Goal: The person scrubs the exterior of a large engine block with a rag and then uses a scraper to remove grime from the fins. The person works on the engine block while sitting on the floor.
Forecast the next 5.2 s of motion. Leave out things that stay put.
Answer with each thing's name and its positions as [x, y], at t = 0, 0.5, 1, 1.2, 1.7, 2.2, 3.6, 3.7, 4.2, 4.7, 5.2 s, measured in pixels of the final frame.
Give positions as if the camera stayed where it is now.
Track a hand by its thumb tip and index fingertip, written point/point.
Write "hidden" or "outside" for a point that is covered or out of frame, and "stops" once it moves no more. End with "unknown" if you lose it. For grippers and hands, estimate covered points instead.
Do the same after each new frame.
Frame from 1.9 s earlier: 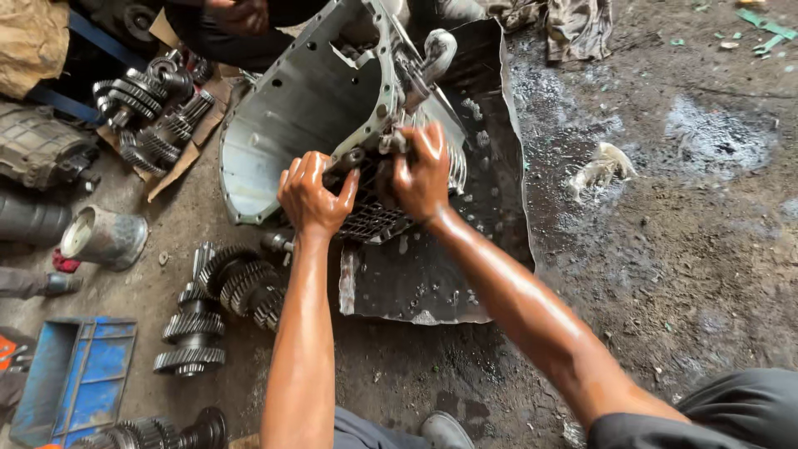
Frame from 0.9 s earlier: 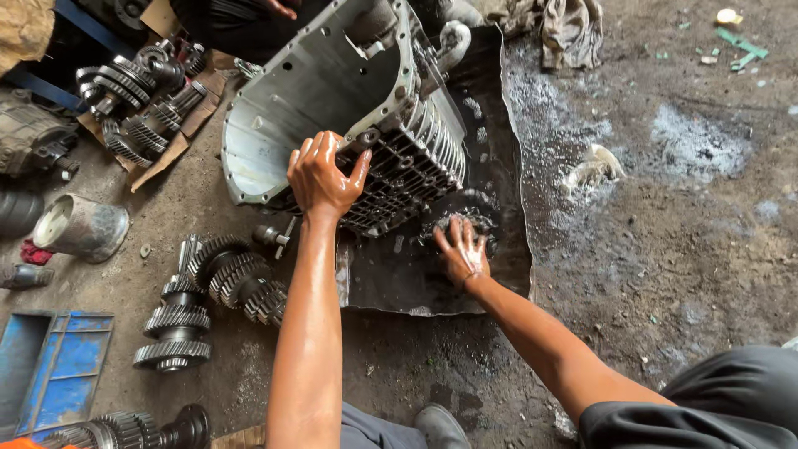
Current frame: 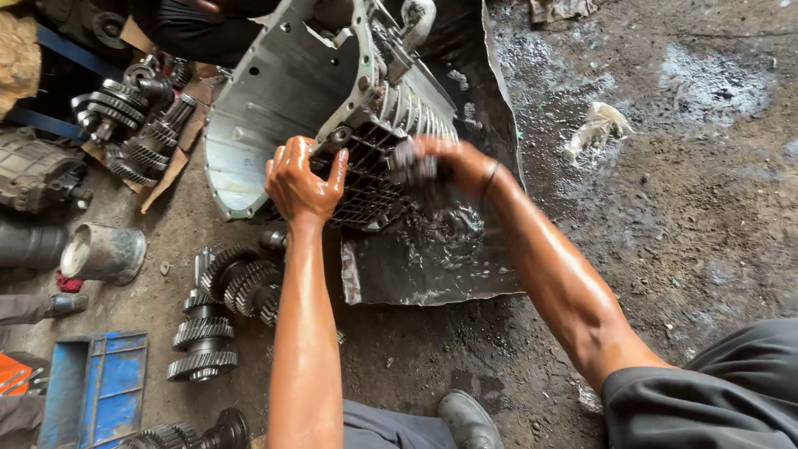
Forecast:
small wet grey rag: [414, 167] [393, 99] [397, 77] [382, 114] [408, 189] [452, 187] [429, 89] [425, 57] [462, 155] [472, 203] [463, 202]
right hand: [420, 159]/[405, 163] [392, 101]/[392, 90] [398, 96]/[395, 82] [391, 114]/[387, 106] [420, 198]/[410, 177] [446, 226]/[443, 198] [426, 90]/[426, 85] [425, 81]/[426, 84] [465, 147]/[471, 143] [462, 246]/[457, 229] [466, 223]/[454, 204]

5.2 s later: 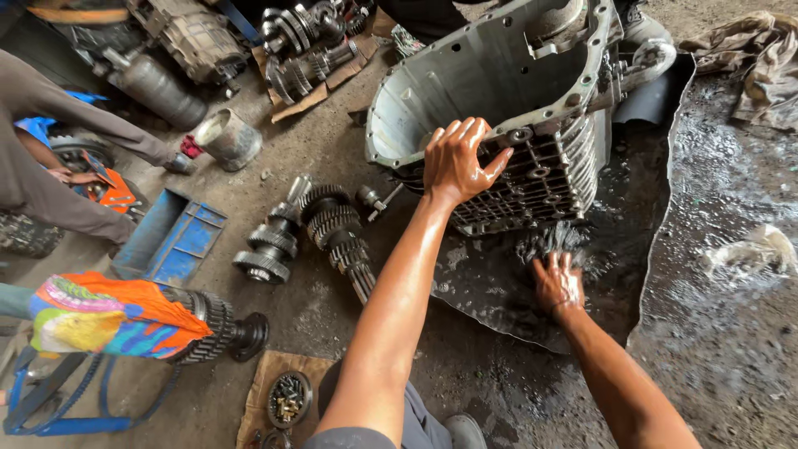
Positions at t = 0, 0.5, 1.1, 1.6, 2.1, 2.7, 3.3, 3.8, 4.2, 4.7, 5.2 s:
grey ribbed engine block: [505, 112] [500, 120] [518, 119] [537, 120] [531, 123] [523, 121] [532, 124] [535, 126] [539, 126] [532, 127] [524, 128]
small wet grey rag: [556, 243] [601, 142] [589, 186] [580, 164] [599, 169] [596, 166] [607, 199] [581, 203] [585, 202] [589, 202] [579, 207]
right hand: [549, 264]/[546, 242] [614, 158]/[610, 151] [573, 177]/[592, 173] [576, 185]/[590, 167] [584, 194]/[601, 172] [588, 189]/[588, 174] [596, 198]/[605, 196] [586, 219]/[586, 201] [593, 219]/[596, 188] [582, 224]/[583, 197] [577, 217]/[582, 203]

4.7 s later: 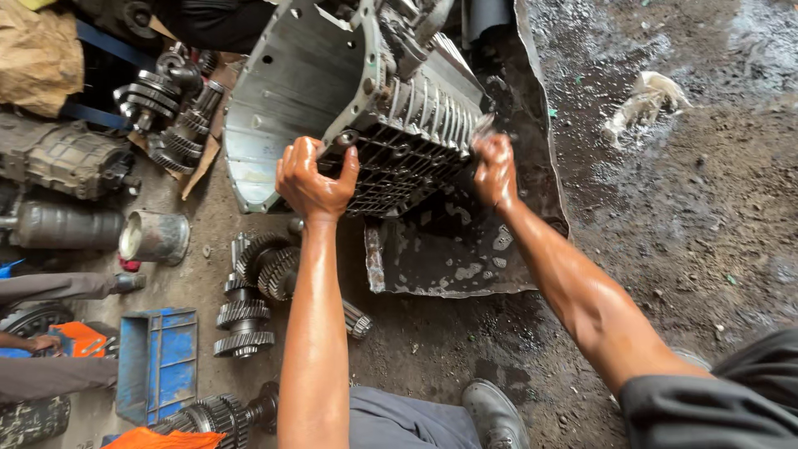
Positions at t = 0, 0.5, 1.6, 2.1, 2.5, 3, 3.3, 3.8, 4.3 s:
grey ribbed engine block: [354, 110] [349, 114] [335, 125] [345, 156] [343, 153] [343, 121] [353, 106] [349, 108] [339, 125]
small wet grey rag: [481, 132] [474, 142] [473, 188] [449, 203] [455, 194] [477, 163] [461, 73] [469, 185] [465, 200]
left hand: [352, 145]/[323, 154] [351, 147]/[321, 154] [342, 143]/[312, 149] [338, 148]/[312, 142] [335, 150]/[310, 147] [344, 139]/[314, 144] [356, 136]/[326, 144] [349, 137]/[320, 139] [349, 184]/[297, 167]
right hand: [486, 156]/[473, 130] [479, 151]/[477, 136] [466, 213]/[464, 179] [465, 232]/[457, 204] [487, 162]/[480, 163] [495, 149]/[493, 132] [475, 110]/[476, 94] [474, 204]/[470, 178] [476, 226]/[464, 193]

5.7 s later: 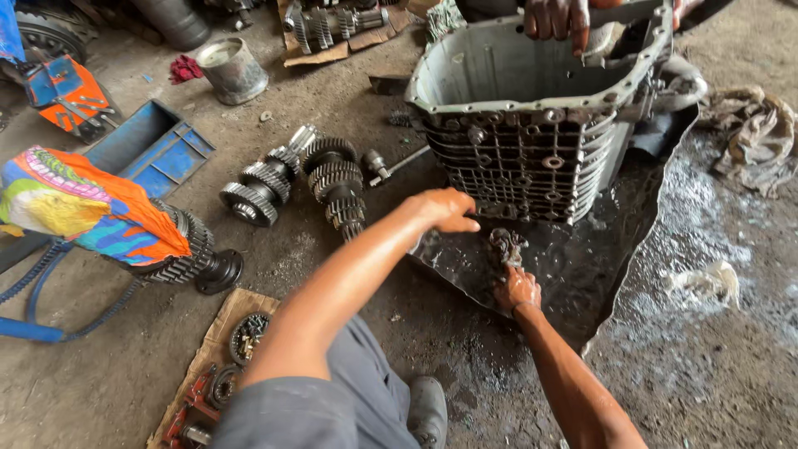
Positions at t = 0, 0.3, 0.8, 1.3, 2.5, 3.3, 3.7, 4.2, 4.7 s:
yellow-handled scraper blade: hidden hidden hidden hidden hidden hidden [513, 143] [486, 247] [523, 267]
left hand: [475, 228]/[470, 211] [431, 224]/[426, 209] [443, 211]/[437, 195] [445, 201]/[441, 186] [467, 137]/[447, 149] [354, 139]/[391, 138] [482, 179]/[473, 196] [480, 249]/[470, 254] [462, 252]/[454, 235]
right hand: [486, 278]/[499, 258] [479, 289]/[496, 262] [476, 289]/[493, 263] [479, 275]/[493, 278] [479, 280]/[495, 287] [495, 274]/[502, 276] [511, 236]/[516, 252] [505, 252]/[506, 245] [535, 261]/[544, 266]

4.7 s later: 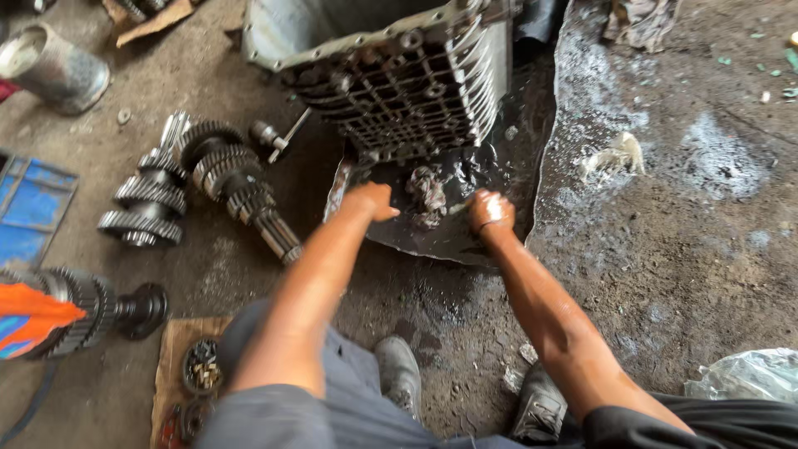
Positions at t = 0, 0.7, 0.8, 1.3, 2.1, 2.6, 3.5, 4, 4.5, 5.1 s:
small wet grey rag: [426, 192] [429, 200] [423, 197] [389, 195] [429, 196] [403, 195] [409, 191] [409, 180] [408, 178] [399, 180]
yellow-handled scraper blade: [459, 207] [453, 209] [440, 209] [426, 209] [466, 200] [446, 205] [475, 189] [480, 184] [462, 195] [472, 188]
left hand: [394, 212]/[383, 195] [411, 185]/[423, 193] [419, 191]/[420, 193] [396, 173]/[380, 188] [432, 185]/[423, 178] [414, 176]/[412, 179] [421, 176]/[420, 184] [407, 172]/[419, 164] [422, 164]/[419, 160] [414, 169]/[412, 158]
right hand: [468, 198]/[478, 200] [456, 210]/[458, 208] [445, 208]/[447, 206] [440, 215]/[442, 213] [475, 203]/[477, 207] [465, 203]/[467, 206] [493, 192]/[491, 196] [491, 183]/[491, 188] [474, 197]/[474, 201] [474, 191]/[474, 192]

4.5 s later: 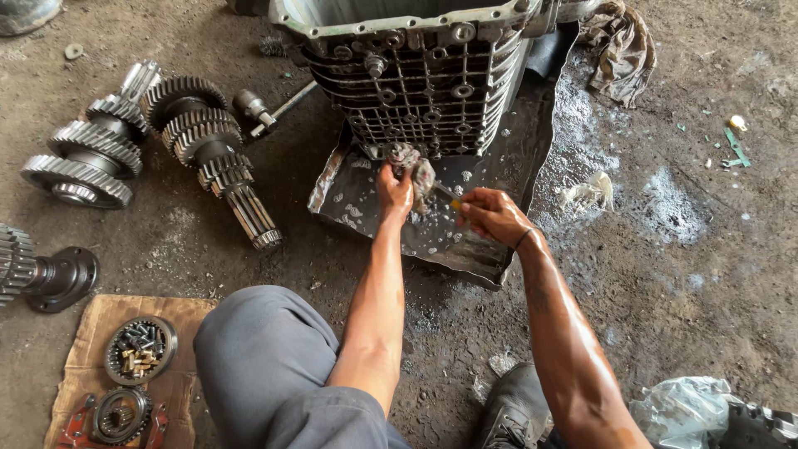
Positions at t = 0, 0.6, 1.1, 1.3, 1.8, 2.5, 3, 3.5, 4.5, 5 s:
small wet grey rag: [413, 173] [410, 174] [405, 174] [404, 176] [430, 199] [469, 199] [466, 171] [472, 183] [493, 194] [481, 198]
yellow-handled scraper blade: [454, 202] [467, 198] [451, 202] [446, 203] [467, 195] [453, 210] [438, 239] [455, 208] [430, 222] [405, 213]
left hand: [415, 163]/[411, 158] [410, 166]/[407, 154] [409, 162]/[399, 156] [392, 157]/[394, 160] [409, 171]/[428, 201] [451, 189]/[460, 208] [447, 210]/[452, 209] [451, 212]/[456, 205] [429, 228]/[436, 229] [409, 209]/[416, 214]
right hand: [466, 207]/[464, 211] [470, 201]/[467, 202] [460, 208]/[458, 209] [459, 207]/[456, 207] [473, 194]/[469, 202] [469, 202]/[471, 196] [476, 187]/[480, 179] [481, 188]/[482, 182] [516, 194]/[520, 184] [467, 205]/[477, 192]

